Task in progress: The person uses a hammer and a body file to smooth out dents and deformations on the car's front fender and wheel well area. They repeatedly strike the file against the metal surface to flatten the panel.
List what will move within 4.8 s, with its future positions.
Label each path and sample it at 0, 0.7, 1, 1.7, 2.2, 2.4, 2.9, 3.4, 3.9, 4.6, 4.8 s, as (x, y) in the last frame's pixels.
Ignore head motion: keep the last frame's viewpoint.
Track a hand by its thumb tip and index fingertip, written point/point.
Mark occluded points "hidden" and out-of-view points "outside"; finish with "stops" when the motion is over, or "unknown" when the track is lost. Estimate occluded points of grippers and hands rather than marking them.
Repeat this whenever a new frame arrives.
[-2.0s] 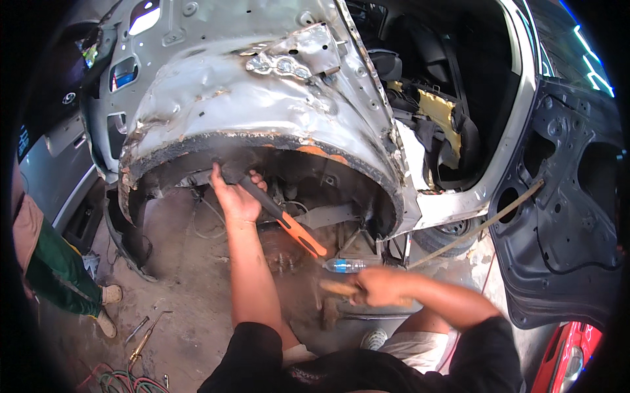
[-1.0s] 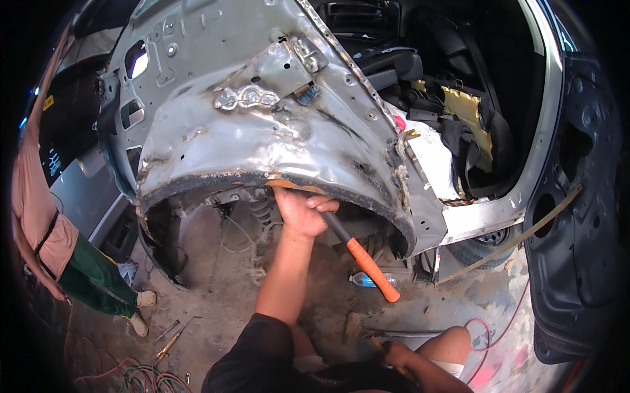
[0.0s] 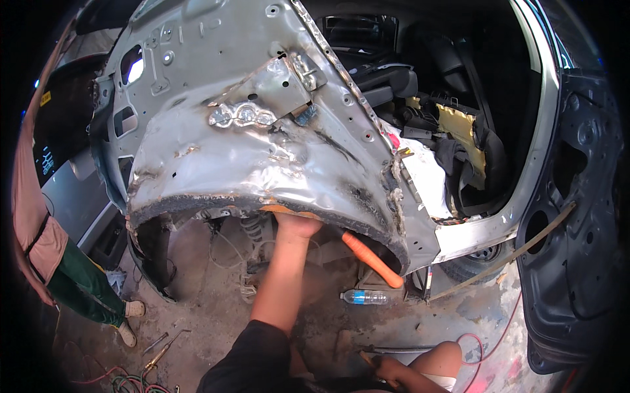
small sledgehammer with orange and black handle: (346, 238) (337, 250) (331, 261) (294, 249) (320, 245) (323, 244) (331, 249) (321, 248) (335, 242) (333, 241) (330, 241)
pick hammer with wooden handle: (368, 360) (364, 359) (364, 357) (402, 325) (552, 190) (383, 151) (473, 139) (371, 142) (361, 161) (347, 152) (470, 160)
left hand: (276, 176)/(308, 163) (286, 182)/(309, 180) (303, 195)/(317, 199) (273, 196)/(282, 194) (273, 172)/(295, 162) (277, 170)/(300, 160) (279, 173)/(298, 166) (275, 173)/(297, 167) (281, 172)/(301, 162) (284, 168)/(304, 158) (284, 168)/(306, 158)
right hand: (374, 371)/(373, 365) (369, 370)/(367, 362) (369, 369)/(370, 365) (411, 349)/(400, 333) (496, 202)/(474, 184) (382, 192)/(385, 206) (390, 184)/(394, 186) (375, 188)/(386, 193) (373, 189)/(377, 178) (370, 185)/(377, 179) (406, 187)/(407, 178)

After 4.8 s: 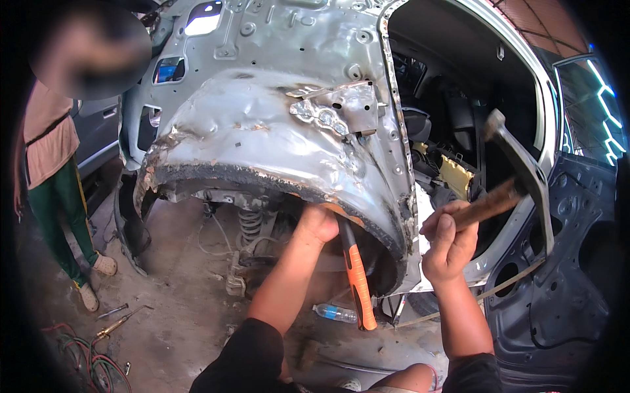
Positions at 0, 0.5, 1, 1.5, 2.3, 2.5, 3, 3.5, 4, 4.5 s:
small sledgehammer with orange and black handle: (351, 249) (343, 238) (345, 234) (341, 235) (347, 243) (351, 245) (347, 245) (348, 244) (348, 249) (353, 248)
pick hammer with wooden handle: (487, 206) (495, 187) (471, 186) (470, 183) (403, 179) (394, 191) (427, 175) (413, 174) (400, 174) (399, 177)
left hand: (328, 176)/(348, 172) (314, 173)/(327, 168) (310, 170)/(323, 164) (313, 173)/(329, 166) (315, 171)/(336, 167) (319, 169)/(341, 168) (317, 167)/(342, 166) (320, 170)/(341, 168) stops
right hand: (444, 215)/(442, 209) (470, 209)/(461, 206) (455, 212)/(446, 210) (457, 213)/(446, 211) (402, 210)/(398, 221) (401, 209)/(397, 218) (393, 209)/(398, 211) (400, 219)/(413, 215) (403, 212)/(415, 208) (407, 214)/(414, 212)

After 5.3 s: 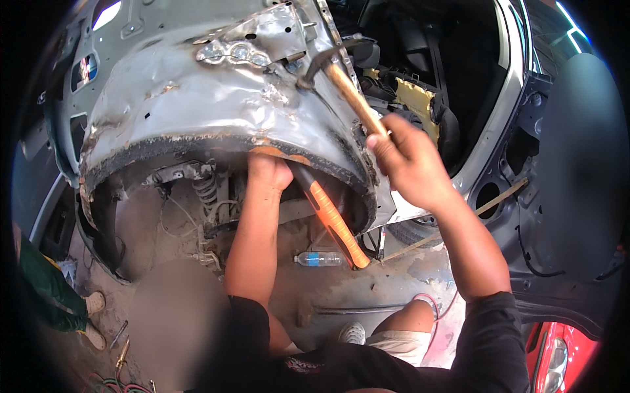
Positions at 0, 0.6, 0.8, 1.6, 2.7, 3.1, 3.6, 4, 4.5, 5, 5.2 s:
small sledgehammer with orange and black handle: (314, 191) (312, 192) (314, 187) (303, 183) (287, 186) (290, 198) (304, 216) (320, 218) (308, 230) stops
pick hammer with wooden handle: (356, 101) (373, 96) (355, 97) (352, 95) (347, 100) (397, 76) (391, 88) (393, 120) (458, 128) (386, 146) (386, 162)
left hand: (258, 115)/(281, 107) (257, 113)/(281, 105) (255, 113)/(280, 105) (247, 106)/(278, 97) (233, 110)/(262, 103) (240, 116)/(265, 114) (260, 131)/(281, 133) (278, 144)/(289, 146) (270, 144)/(291, 153) (270, 146)/(296, 160) (266, 143)/(294, 151)
right hand: (370, 137)/(377, 144) (385, 136)/(397, 84) (376, 135)/(375, 86) (380, 125)/(380, 80) (366, 136)/(374, 85) (384, 136)/(400, 85) (396, 142)/(409, 95) (395, 160)/(405, 116) (437, 175)/(459, 133) (395, 189)/(399, 150) (389, 196)/(396, 164)

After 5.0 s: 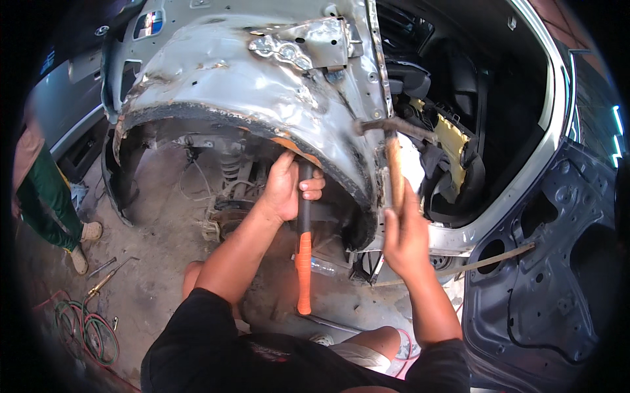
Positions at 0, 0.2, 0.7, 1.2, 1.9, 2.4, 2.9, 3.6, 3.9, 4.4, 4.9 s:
small sledgehammer with orange and black handle: (304, 231) (306, 227) (258, 244) (203, 202) (205, 184) (207, 183) hidden hidden hidden (217, 179) (232, 183)
pick hammer with wooden handle: (396, 172) (392, 187) (337, 277) (298, 204) (255, 185) (274, 187) (269, 194) (275, 187) (270, 188) (260, 188) (269, 189)
left hand: (293, 143)/(312, 163) (290, 139)/(312, 154) (224, 173)/(241, 180) (223, 178)/(197, 157) (228, 167)/(205, 143) (228, 169)/(201, 148) unknown
right hand: (393, 214)/(406, 180) (386, 220)/(401, 192) (335, 292)/(335, 280) (303, 200)/(295, 203) (250, 203)/(253, 203) (264, 194)/(264, 196) (262, 176)/(263, 181) (257, 181)/(259, 184) (253, 182)/(251, 182) (247, 208)/(241, 205) (256, 211)/(258, 211)

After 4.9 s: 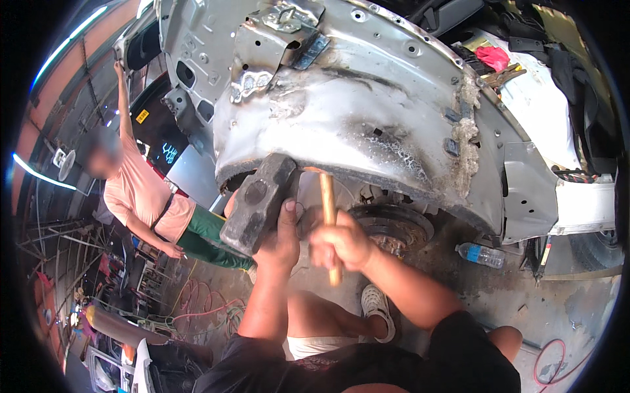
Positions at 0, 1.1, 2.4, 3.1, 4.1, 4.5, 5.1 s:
small sledgehammer with orange and black handle: (268, 216) (276, 215) (251, 212) (248, 228) (281, 311) (274, 330) (326, 316)
pick hammer with wooden handle: (329, 204) (356, 205) (316, 193) (355, 186) (420, 295) (430, 317) (450, 319)
left hand: (291, 202)/(255, 185) (305, 208)/(266, 186) (263, 194)/(249, 184) (268, 220)/(246, 204) (299, 314)/(291, 311) (279, 282)/(280, 287) (330, 254)/(337, 266)
right hand: (317, 231)/(318, 230) (331, 232)/(329, 230) (305, 218)/(307, 217) (337, 212)/(335, 206) (419, 319)/(418, 309) (438, 328)/(444, 324) (460, 330)/(464, 329)

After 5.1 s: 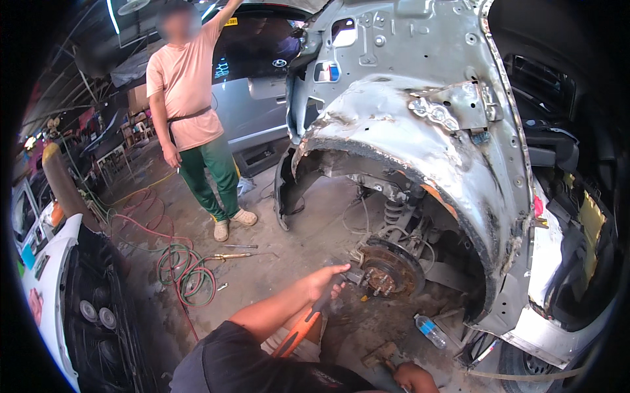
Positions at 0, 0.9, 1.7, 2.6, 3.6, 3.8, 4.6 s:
small sledgehammer with orange and black handle: (313, 314) (337, 303) (425, 243) (434, 245) (437, 248) (441, 244) (440, 242)
pick hammer with wooden handle: (392, 366) (392, 369) (520, 218) (528, 102) (530, 79) (493, 140) (486, 132)
left hand: (351, 264)/(349, 276) (367, 251)/(370, 267) (411, 164)/(431, 175) (435, 171)/(450, 176) (432, 167)/(450, 171) (432, 165)/(456, 166) (437, 164)/(460, 168)
right hand: (397, 378)/(399, 379) (399, 376)/(399, 379) (522, 251)/(541, 209) (533, 146)/(527, 153) (526, 121)/(524, 137) (507, 174)/(520, 179) (490, 166)/(502, 163)

